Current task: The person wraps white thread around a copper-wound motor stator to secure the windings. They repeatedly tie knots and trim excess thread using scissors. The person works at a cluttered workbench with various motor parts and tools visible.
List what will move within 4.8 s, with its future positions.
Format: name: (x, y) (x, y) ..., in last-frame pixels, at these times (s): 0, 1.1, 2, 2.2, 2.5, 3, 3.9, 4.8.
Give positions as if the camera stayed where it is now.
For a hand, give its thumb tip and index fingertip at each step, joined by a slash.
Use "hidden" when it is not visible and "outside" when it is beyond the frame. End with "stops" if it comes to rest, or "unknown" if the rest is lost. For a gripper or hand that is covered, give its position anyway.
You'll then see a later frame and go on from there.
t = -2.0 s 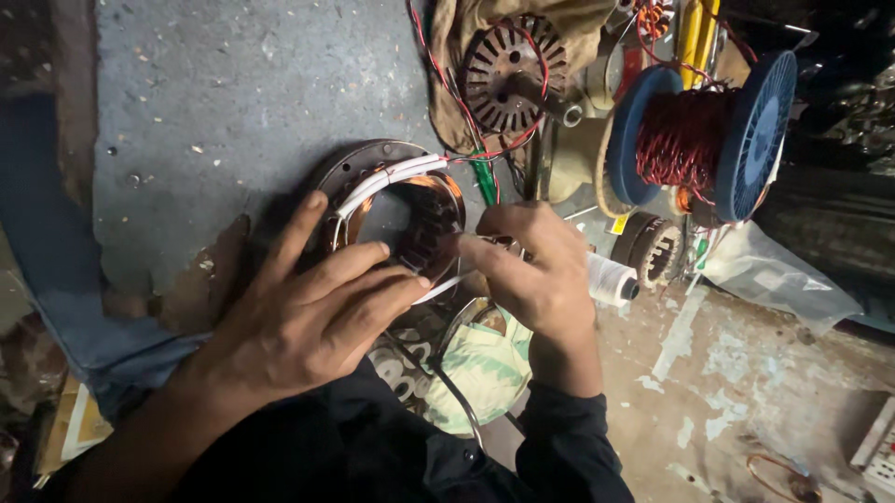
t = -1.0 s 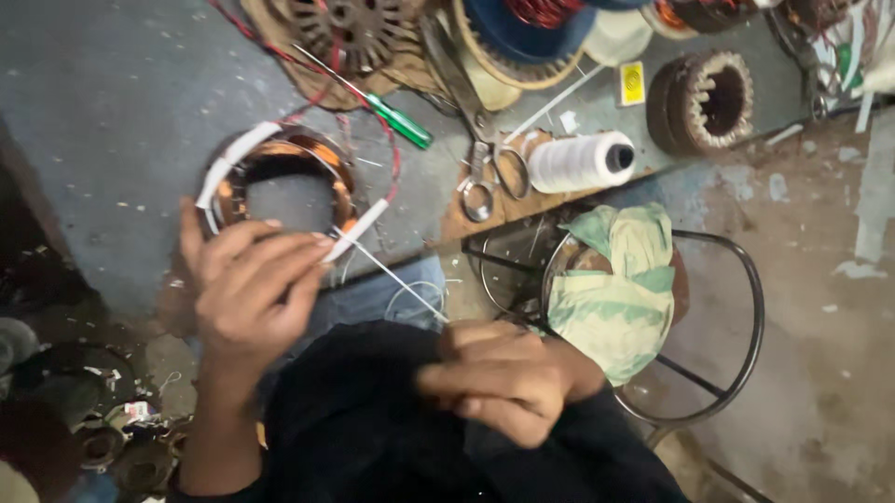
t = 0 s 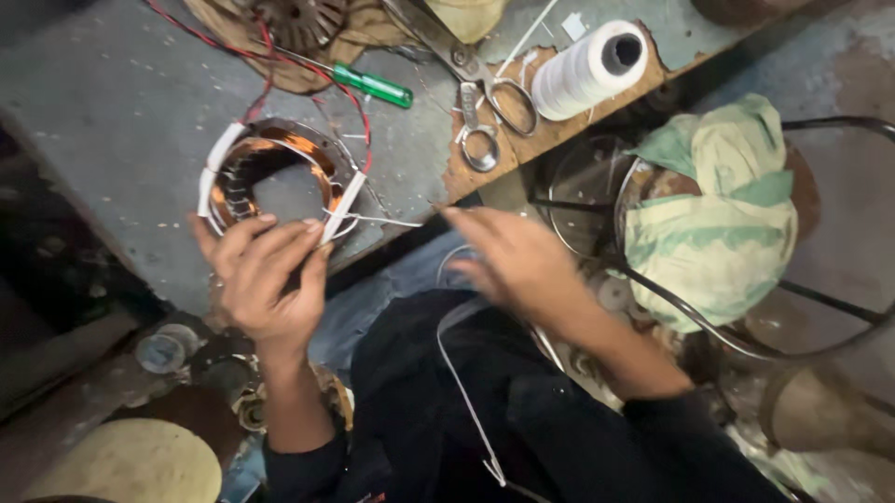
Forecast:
copper-wound stator with white sleeves and red leads: (277, 187) (285, 168) (280, 168) (279, 160) (282, 157) (287, 167) stops
length of white lacing thread: (447, 324) (382, 344) (376, 278) (406, 253) (403, 249) (383, 255) (393, 245) (393, 246)
left hand: (325, 242)/(316, 231) (345, 201)/(329, 200) (341, 191)/(324, 193) (358, 189)/(328, 185) (350, 193)/(328, 191) (346, 209)/(324, 206) (348, 217)/(329, 217) (345, 209)/(323, 210)
right hand: (465, 270)/(463, 215) (378, 164)/(379, 154) (407, 169)/(397, 152) (403, 160)/(392, 149) (394, 157)/(385, 149) (392, 196)/(390, 194) (391, 215)/(387, 218) (398, 206)/(394, 212)

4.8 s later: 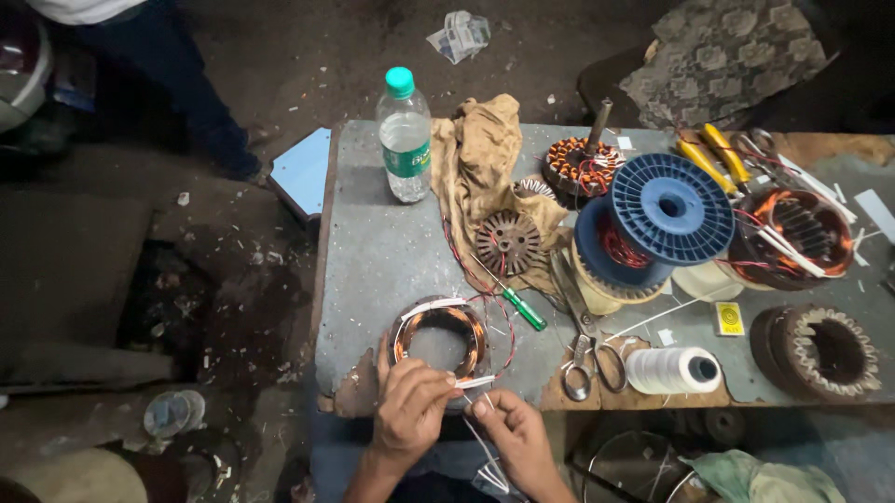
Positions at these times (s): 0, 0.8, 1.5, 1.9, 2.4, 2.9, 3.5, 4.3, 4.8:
length of white lacing thread: (478, 439) (472, 447) (488, 446) outside (484, 468) (485, 458) (451, 484) stops
left hand: (459, 390)/(448, 383) (457, 390)/(449, 385) (456, 388)/(448, 382) (458, 386)/(455, 370) (449, 388)/(449, 376) (449, 386)/(446, 375) (455, 384)/(451, 373) (456, 389)/(454, 364) (461, 384)/(391, 301)
right hand: (482, 409)/(474, 412) (481, 402)/(475, 405) (483, 403)/(477, 404) (492, 373)/(487, 367) (473, 400)/(473, 401) (470, 403)/(461, 404) (538, 476)/(536, 440) outside outside

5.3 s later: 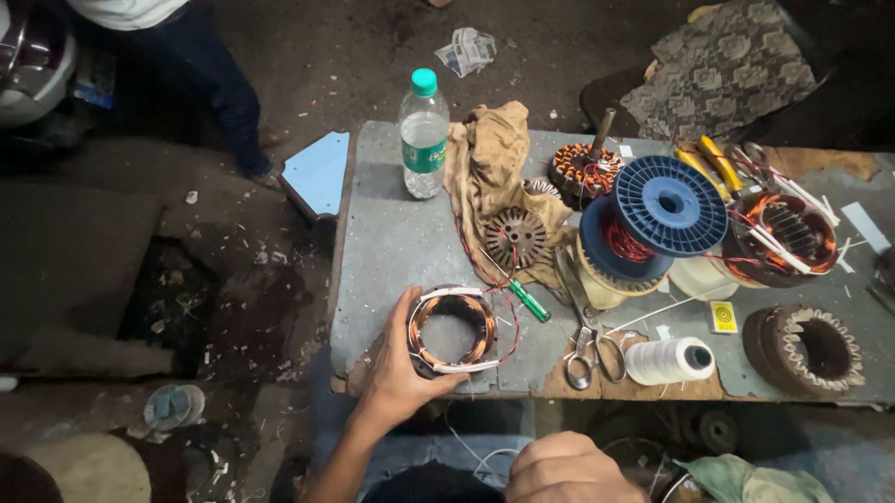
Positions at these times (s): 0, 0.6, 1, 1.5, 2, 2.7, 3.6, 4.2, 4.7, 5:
copper-wound stator with white sleeves and red leads: (452, 330) (451, 333) (451, 332) (451, 332) (452, 331) (452, 331) (452, 339) (470, 350) (481, 354) (481, 352)
length of white lacing thread: (459, 436) (459, 436) (459, 436) (459, 436) (459, 436) (459, 436) (481, 434) (490, 434) (493, 418) (492, 415)
left hand: (464, 376)/(405, 289) (464, 376)/(405, 290) (464, 376)/(405, 289) (465, 377)/(406, 290) (465, 375)/(406, 289) (466, 377)/(406, 290) (465, 385)/(408, 298) (481, 401)/(440, 320) (498, 390)/(475, 340) (498, 389)/(475, 336)
right hand: outside outside outside outside outside outside outside (576, 407)/(575, 396) (557, 388)/(534, 367) (545, 386)/(523, 365)

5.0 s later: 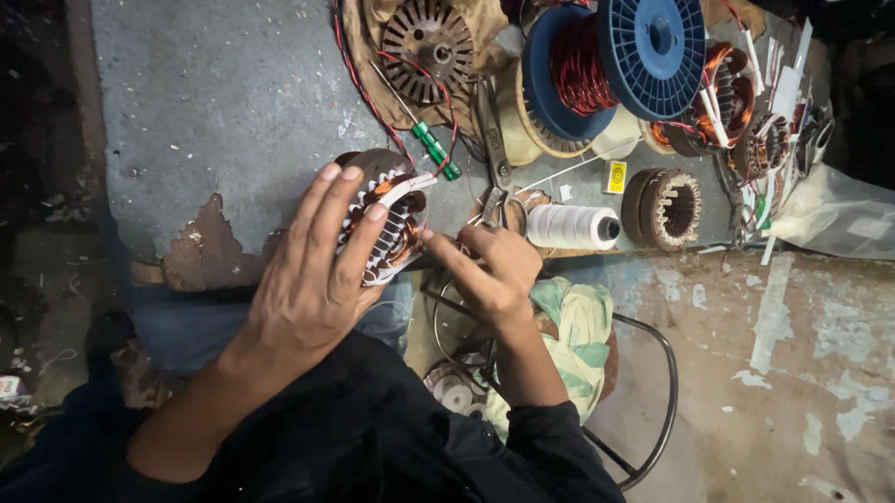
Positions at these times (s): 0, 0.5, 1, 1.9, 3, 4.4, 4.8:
copper-wound stator with white sleeves and red leads: (378, 217) (349, 202) (340, 190) (320, 190) stops
length of white lacing thread: (396, 300) (402, 256) (388, 281) (481, 381) (341, 355) (355, 355) (362, 371)
left hand: (394, 257)/(378, 202) (368, 257)/(303, 151) (351, 248)/(280, 138) (334, 247)/(341, 241) (330, 252)/(340, 243) (348, 251)/(342, 248) (332, 250)/(331, 254)
right hand: (448, 250)/(427, 229) (413, 284)/(387, 279) (421, 366)/(428, 359) outside/(629, 486) (377, 295)/(383, 277) (371, 245)/(366, 233) (350, 269)/(358, 269)

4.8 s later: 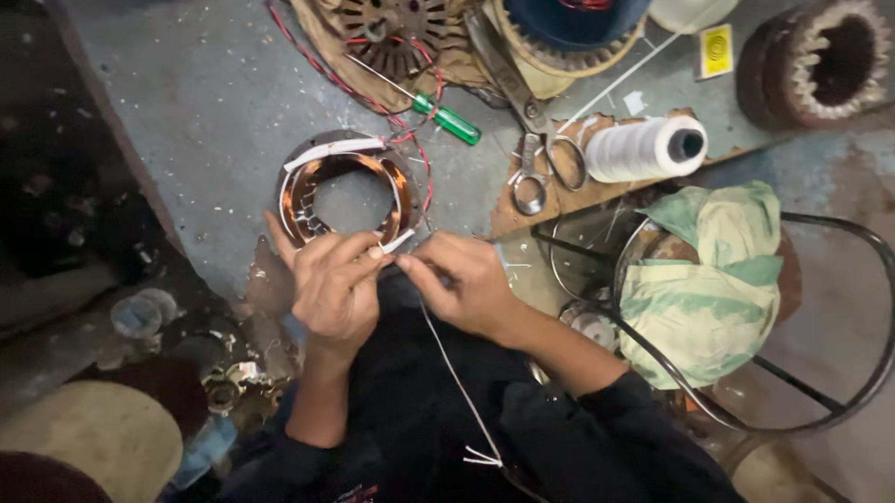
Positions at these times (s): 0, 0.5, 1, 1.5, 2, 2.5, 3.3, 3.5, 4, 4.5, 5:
copper-wound stator with white sleeves and red leads: (345, 200) (345, 199) (350, 196) (352, 197) (351, 196) (353, 193) (356, 194) (355, 192) (353, 193) (390, 224) (391, 234)
length of white lacing thread: (445, 352) (453, 343) (448, 341) (420, 328) (460, 340) (444, 373) (436, 371) (434, 371) (416, 321) (457, 296) (443, 305)
left hand: (382, 249)/(376, 257) (380, 247)/(375, 249) (378, 242)/(374, 228) (375, 249)/(369, 232) (372, 255)/(366, 236) (357, 255)/(365, 222) (376, 275)/(394, 256) (368, 269)/(393, 252) (382, 255)/(244, 129) (411, 268)/(346, 204) (392, 267)/(396, 216)
right hand: (404, 262)/(413, 260) (406, 267)/(423, 273) (419, 274)/(419, 256) (430, 189)/(441, 154) (495, 274)/(523, 263) (415, 362)/(405, 360) (433, 262)/(408, 190) (431, 269)/(397, 199) outside (563, 225)/(555, 218) (506, 236)/(474, 223)

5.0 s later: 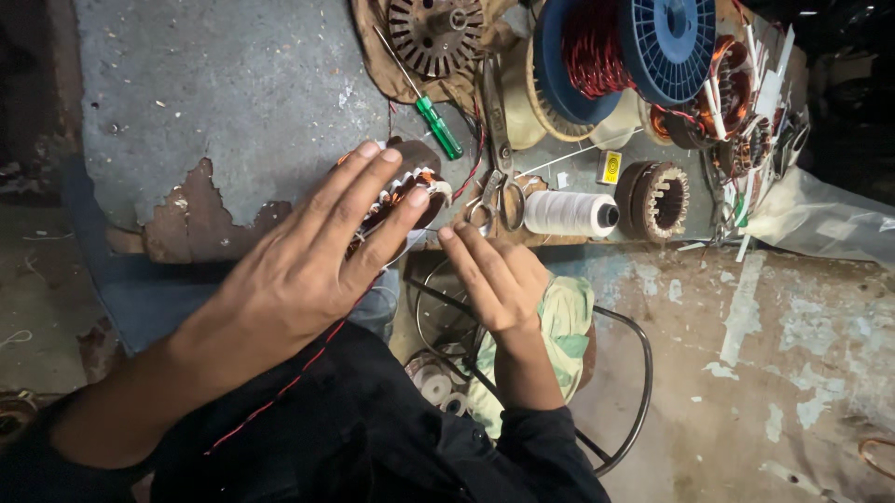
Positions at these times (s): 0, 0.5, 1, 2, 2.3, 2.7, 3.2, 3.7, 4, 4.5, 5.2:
copper-wound stator with white sleeves and red leads: (394, 203) (381, 194) (327, 161) (331, 158) (331, 161) (335, 161) (326, 151) (324, 157) (331, 159) stops
length of white lacing thread: (387, 296) (396, 297) (389, 235) (430, 335) (404, 321) (371, 379) (369, 351) (386, 339) (384, 342) (357, 338) (377, 370)
left hand: (368, 240)/(423, 184) (360, 267)/(361, 131) (320, 228)/(274, 50) (300, 226)/(363, 203) (297, 227)/(362, 206) (305, 226)/(366, 200) (290, 228)/(340, 208) (294, 236)/(351, 213) (352, 232)/(353, 199) (331, 225)/(340, 208) (320, 235)/(331, 212)
right hand: (461, 248)/(448, 225) (402, 266)/(384, 235) (352, 265)/(356, 247) (452, 371)/(430, 341) (401, 331)/(418, 299) (355, 265)/(379, 232) (392, 223)/(368, 225) (424, 249)/(407, 269) (425, 244)/(405, 262) (628, 277)/(626, 197) (661, 254)/(663, 185)

